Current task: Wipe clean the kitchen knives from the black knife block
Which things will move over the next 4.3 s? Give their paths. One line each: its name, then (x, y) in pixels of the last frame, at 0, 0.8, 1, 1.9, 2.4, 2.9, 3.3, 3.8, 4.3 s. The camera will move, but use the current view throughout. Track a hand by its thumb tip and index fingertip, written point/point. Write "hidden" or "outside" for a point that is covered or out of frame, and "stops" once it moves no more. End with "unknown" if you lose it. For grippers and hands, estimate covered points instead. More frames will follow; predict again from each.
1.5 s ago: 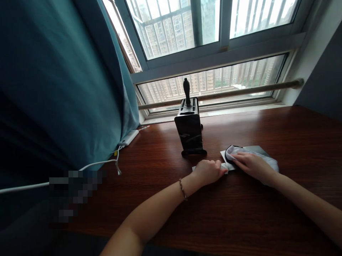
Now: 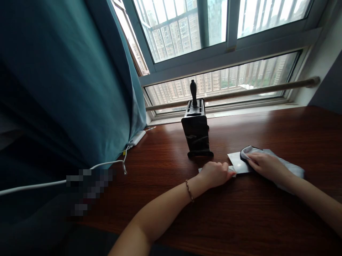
white cloth with black backing: (270, 162) (279, 161) (277, 161) (260, 163) (267, 162) (278, 164) (281, 163) (284, 165) (287, 167)
right hand: (250, 159)/(247, 159) (253, 155)/(252, 157) (252, 156)/(251, 159) (251, 168)/(261, 175) (254, 164)/(266, 170) (255, 159)/(263, 162) (253, 159)/(253, 159) (251, 159)/(255, 160) (252, 158)/(257, 159)

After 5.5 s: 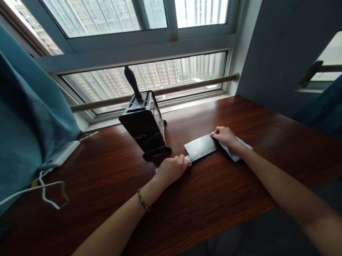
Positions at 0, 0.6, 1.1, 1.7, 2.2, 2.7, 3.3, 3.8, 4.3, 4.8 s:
white cloth with black backing: (232, 149) (233, 149) (233, 149) (233, 150) (233, 150) (233, 150) (233, 150) (228, 148) (223, 148) (225, 149)
right hand: (212, 135)/(215, 135) (212, 135)/(215, 135) (212, 135)/(215, 135) (212, 135)/(215, 135) (213, 134)/(216, 135) (213, 135)/(215, 135) (212, 135)/(215, 136) (205, 143)/(208, 143) (200, 149)/(202, 149) (202, 146)/(205, 147)

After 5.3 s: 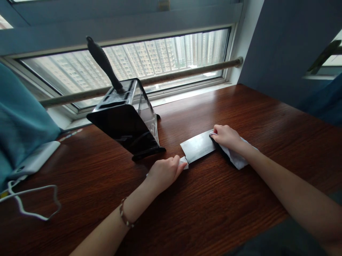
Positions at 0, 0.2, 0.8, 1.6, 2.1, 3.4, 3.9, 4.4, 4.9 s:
white cloth with black backing: (235, 153) (235, 151) (236, 149) (235, 150) (235, 150) (234, 150) (240, 140) (238, 132) (237, 133)
left hand: (184, 164)/(176, 166) (184, 164)/(176, 166) (183, 162)/(175, 166) (184, 164)/(176, 167) (184, 164)/(176, 166) (185, 165)/(175, 167) (185, 166)/(175, 166) (178, 159)/(177, 170) (181, 159)/(179, 170)
right hand: (212, 134)/(215, 134) (216, 130)/(218, 131) (217, 129)/(220, 130) (217, 130)/(220, 130) (217, 130)/(219, 131) (217, 130)/(219, 131) (225, 120)/(228, 122) (231, 114)/(234, 116) (229, 114)/(233, 116)

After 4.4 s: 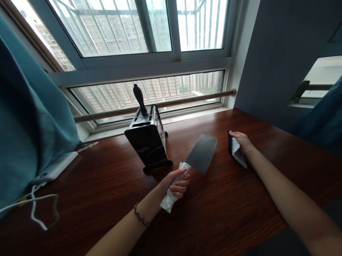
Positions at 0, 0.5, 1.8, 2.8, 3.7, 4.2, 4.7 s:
steel cleaver with tissue-wrapped handle: (199, 157) (200, 160) (191, 171) (190, 171) (197, 168) (193, 168) (199, 167)
white cloth with black backing: (236, 149) (235, 150) (211, 159) (205, 160) (218, 150) (205, 159) (222, 148)
left hand: (186, 169)/(185, 178) (187, 170)/(186, 178) (189, 175)/(182, 181) (188, 176)/(182, 182) (189, 174)/(182, 181) stops
right hand: (229, 134)/(232, 135) (227, 133)/(231, 135) (195, 162)/(195, 160) (193, 174)/(186, 162) (202, 152)/(196, 148) (193, 177)/(184, 163) (207, 146)/(202, 143)

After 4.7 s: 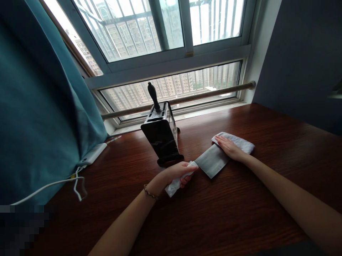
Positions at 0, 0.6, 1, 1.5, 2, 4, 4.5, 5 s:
steel cleaver with tissue-wrapped handle: (209, 162) (205, 165) (208, 164) (208, 166) (205, 165) (206, 145) (207, 147) (207, 148)
white cloth with black backing: (236, 144) (214, 159) (217, 163) (217, 163) (228, 165) hidden (214, 156) (229, 137)
left hand: (199, 167)/(192, 173) (199, 170)/(194, 173) (200, 171)/(196, 174) (201, 171)/(194, 174) (201, 171)/(193, 174) (186, 161)/(188, 157) (192, 164)/(191, 160) (192, 163)/(190, 161)
right hand: (218, 142)/(214, 139) (209, 155)/(202, 152) (207, 167)/(205, 169) (206, 162)/(203, 165) (221, 167)/(216, 175) unknown

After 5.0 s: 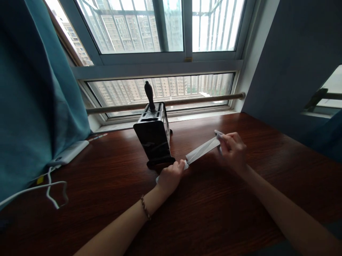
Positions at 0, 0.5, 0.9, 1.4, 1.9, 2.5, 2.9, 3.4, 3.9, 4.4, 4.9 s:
steel cleaver with tissue-wrapped handle: (199, 152) (201, 153) (204, 155) (204, 154) (203, 155) (203, 155) (201, 158) (200, 156) (201, 158) (202, 159) (197, 161)
white cloth with black backing: (221, 142) (202, 172) (199, 178) (205, 185) (206, 191) (206, 191) (217, 175) (220, 174) (221, 166) (227, 148) (214, 177)
right hand: (220, 143)/(217, 139) (201, 159)/(201, 160) (195, 170)/(192, 170) (198, 165)/(193, 164) (198, 169)/(193, 169) (198, 172)/(195, 169) (214, 153)/(213, 154) (216, 153)/(217, 155) (225, 147)/(218, 148) (241, 135)/(235, 133) (211, 146)/(208, 145)

